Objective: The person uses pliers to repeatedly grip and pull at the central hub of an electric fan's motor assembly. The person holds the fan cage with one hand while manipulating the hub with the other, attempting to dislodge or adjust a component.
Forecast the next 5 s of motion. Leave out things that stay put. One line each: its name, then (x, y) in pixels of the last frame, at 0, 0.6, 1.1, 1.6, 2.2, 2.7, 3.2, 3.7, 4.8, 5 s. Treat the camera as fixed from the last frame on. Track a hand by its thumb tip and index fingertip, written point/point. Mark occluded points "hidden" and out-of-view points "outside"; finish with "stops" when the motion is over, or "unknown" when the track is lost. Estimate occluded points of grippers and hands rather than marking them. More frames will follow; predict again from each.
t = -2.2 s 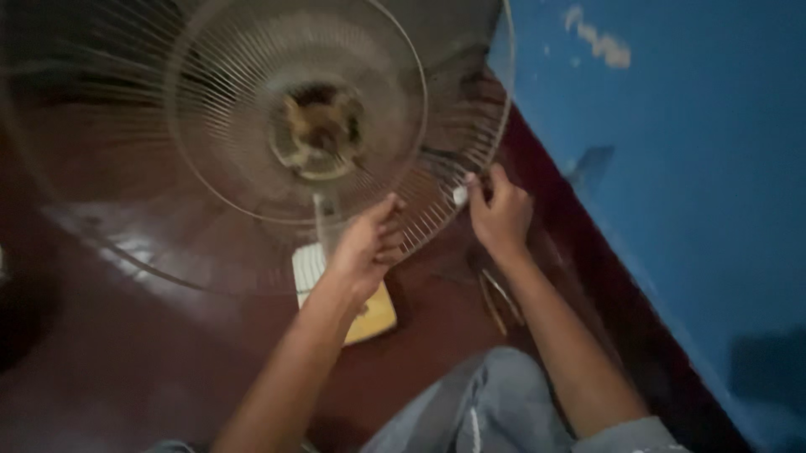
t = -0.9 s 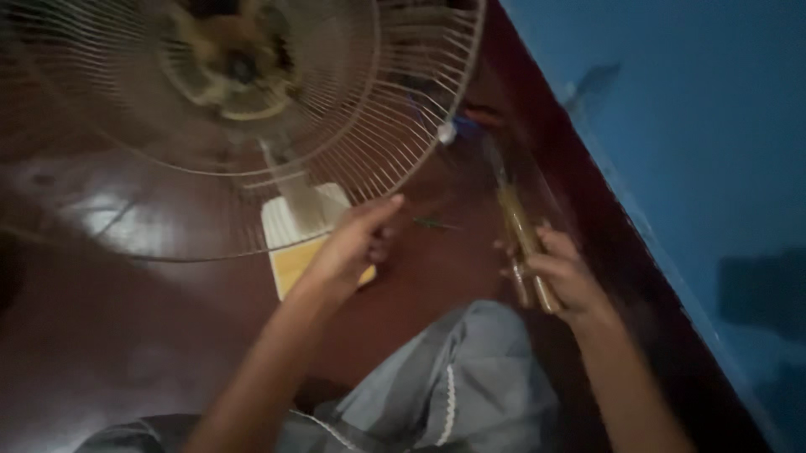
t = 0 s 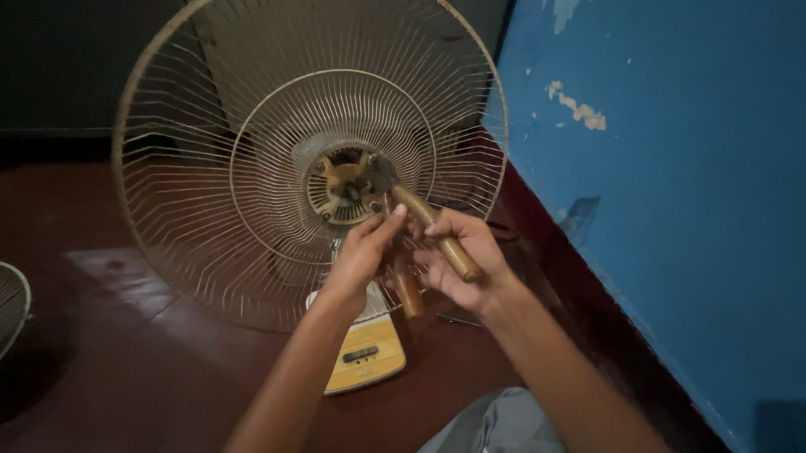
brown-handled pliers: (408, 224) (399, 225) (404, 225) (408, 234) (409, 233) (416, 217) (412, 221) (402, 205) stops
left hand: (398, 208)/(409, 223) (382, 198)/(407, 214) (384, 197)/(401, 218) (390, 196)/(406, 215) (399, 202)/(423, 208) (403, 185)/(428, 192) (399, 188)/(426, 195) (376, 186)/(417, 180) (392, 208)/(419, 192) (392, 208)/(418, 193)
right hand: (432, 227)/(410, 224) (417, 232)/(414, 232) (409, 243)/(401, 236) (416, 237)/(409, 235) (429, 239)/(410, 235) (432, 219)/(413, 218) (428, 224)/(412, 223) (441, 206)/(424, 196) (387, 287)/(415, 243) (393, 289)/(416, 248)

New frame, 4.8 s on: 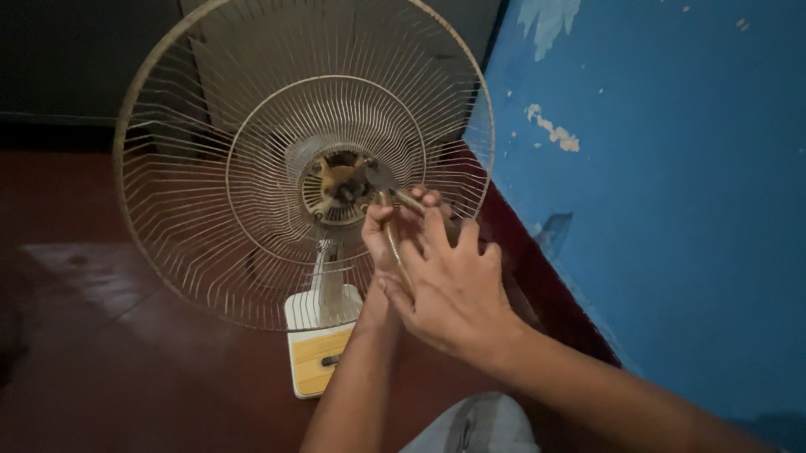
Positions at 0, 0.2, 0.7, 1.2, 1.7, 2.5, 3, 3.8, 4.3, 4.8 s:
brown-handled pliers: (403, 209) (407, 208) (410, 208) (439, 216) (432, 220) (433, 215) (427, 204) (418, 201) (420, 211) (421, 208)
left hand: (390, 210)/(416, 196) (389, 210)/(414, 197) (402, 179)/(410, 185) (433, 172)/(435, 184) (431, 178)/(437, 187) (426, 176)/(420, 197) (422, 173)/(436, 186) (427, 195)/(442, 177) (398, 194)/(442, 178) (407, 203)/(426, 183)
right hand: (386, 282)/(412, 242) (392, 284)/(413, 247) (424, 234)/(431, 218) (490, 196)/(454, 218) (461, 220)/(463, 236) (460, 216)/(473, 223) (456, 290)/(440, 222) (447, 267)/(431, 220) (462, 221)/(430, 223) (403, 289)/(417, 211)

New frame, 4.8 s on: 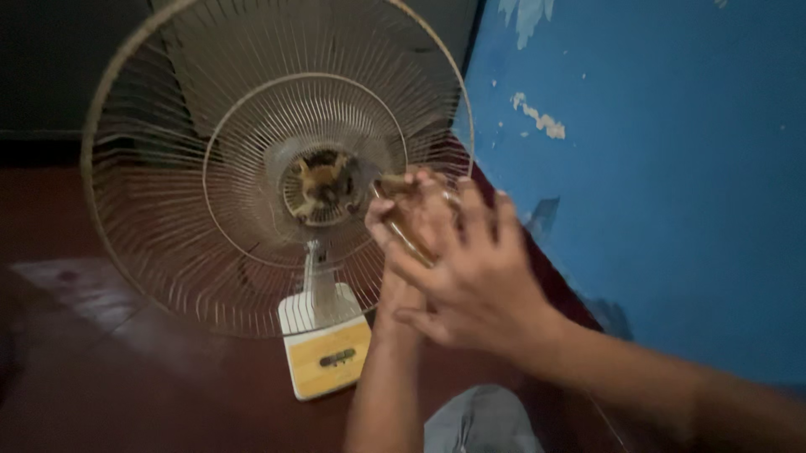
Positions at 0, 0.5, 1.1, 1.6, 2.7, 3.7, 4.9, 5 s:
brown-handled pliers: (403, 208) (402, 205) (423, 202) (422, 206) (400, 201) (402, 200) (409, 175) (405, 176)
left hand: (390, 203)/(409, 182) (390, 191)/(408, 188) (412, 160)/(425, 171) (396, 175)/(408, 173) (391, 186)/(399, 184) (376, 166)/(408, 183) (384, 172)/(409, 162) (386, 170)/(418, 162)
right hand: (387, 293)/(396, 212) (403, 249)/(429, 221) (480, 181)/(446, 197) (421, 266)/(453, 192) (412, 242)/(429, 226) (426, 196)/(419, 222) (420, 196)/(382, 158) (421, 204)/(386, 156)

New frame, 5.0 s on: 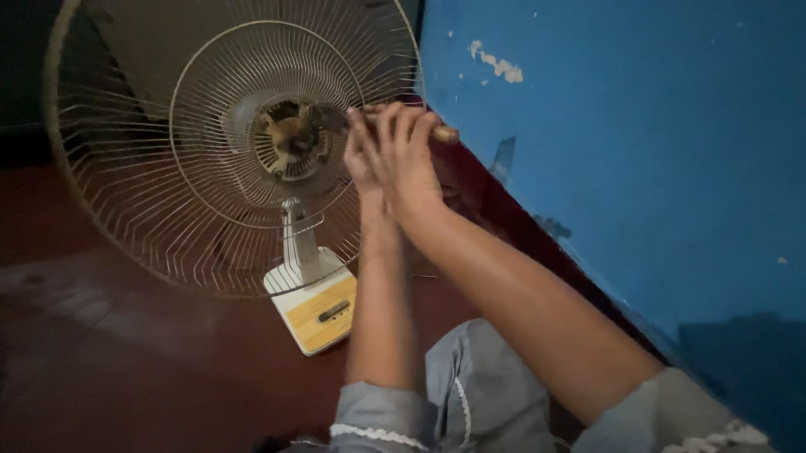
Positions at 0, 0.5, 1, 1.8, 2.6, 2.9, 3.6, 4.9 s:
brown-handled pliers: (375, 127) (372, 121) (367, 138) (390, 204) (361, 161) (358, 163) (363, 159) (371, 206)
left hand: (356, 124)/(387, 112) (351, 109)/(384, 100) (358, 116)/(380, 116) (252, 206)/(237, 199) (159, 251)/(137, 247) (157, 253)/(142, 241) (160, 257)/(142, 242) (339, 165)/(345, 191)
right hand: (395, 153)/(354, 107) (396, 179)/(357, 99) (391, 191)/(372, 104) (412, 241)/(385, 211) (393, 181)/(360, 156) (395, 185)/(355, 159) (392, 179)/(363, 161) (399, 237)/(378, 218)

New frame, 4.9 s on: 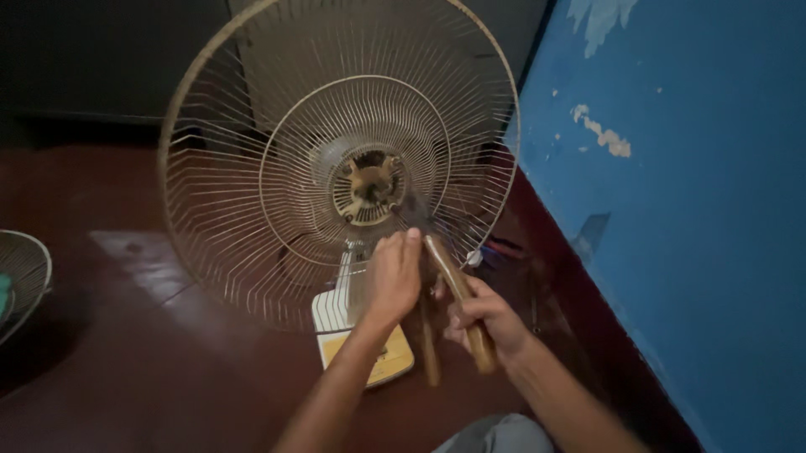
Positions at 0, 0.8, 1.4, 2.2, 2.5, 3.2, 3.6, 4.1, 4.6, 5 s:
brown-handled pliers: (437, 277) (436, 249) (457, 214) (460, 205) (462, 194) (457, 182) (458, 185) (455, 191) (446, 186) (429, 222)
left hand: (413, 229)/(413, 252) (407, 219)/(416, 244) (380, 231)/(372, 231) (398, 247)/(387, 250) (403, 252)/(391, 257) (404, 251)/(393, 257) (382, 232)/(365, 227) (206, 236)/(202, 225) (212, 235)/(217, 234) (203, 239)/(207, 232)
right hand: (459, 320)/(441, 291) (457, 314)/(422, 254) (497, 289)/(470, 226) (499, 276)/(470, 215) (497, 256)/(469, 211) (483, 214)/(472, 185) (488, 214)/(466, 186) (483, 206)/(458, 165) (470, 233)/(463, 164) (440, 270)/(461, 213)

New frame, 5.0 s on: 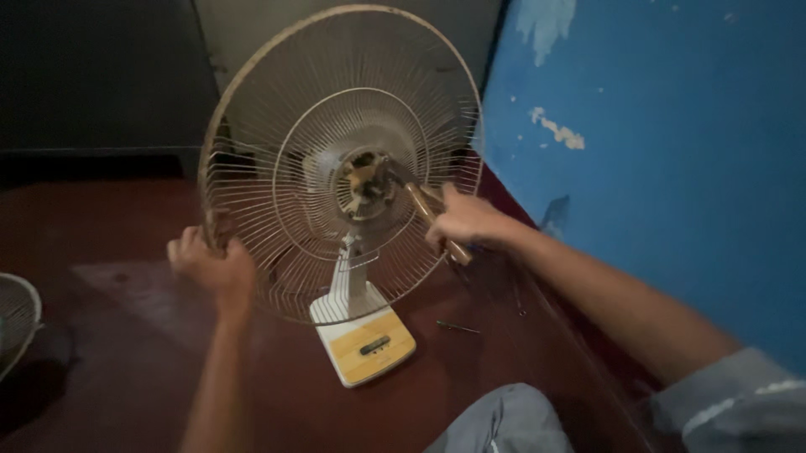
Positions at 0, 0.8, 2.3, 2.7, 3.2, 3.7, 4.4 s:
brown-handled pliers: (423, 203) (435, 224) (434, 206) (435, 201) (436, 187) (441, 175) (425, 180)
left hand: (221, 236)/(224, 229) (221, 224)/(194, 216) (432, 204)/(450, 221) (421, 192)/(444, 205) (422, 183)/(438, 170) (418, 176)/(452, 165) (233, 255)/(218, 237)
right hand: (439, 241)/(449, 194) (462, 240)/(458, 226) (448, 206)/(439, 188) (450, 198)/(441, 197) (470, 280)/(450, 193) (456, 228)/(446, 182) (456, 212)/(440, 177)

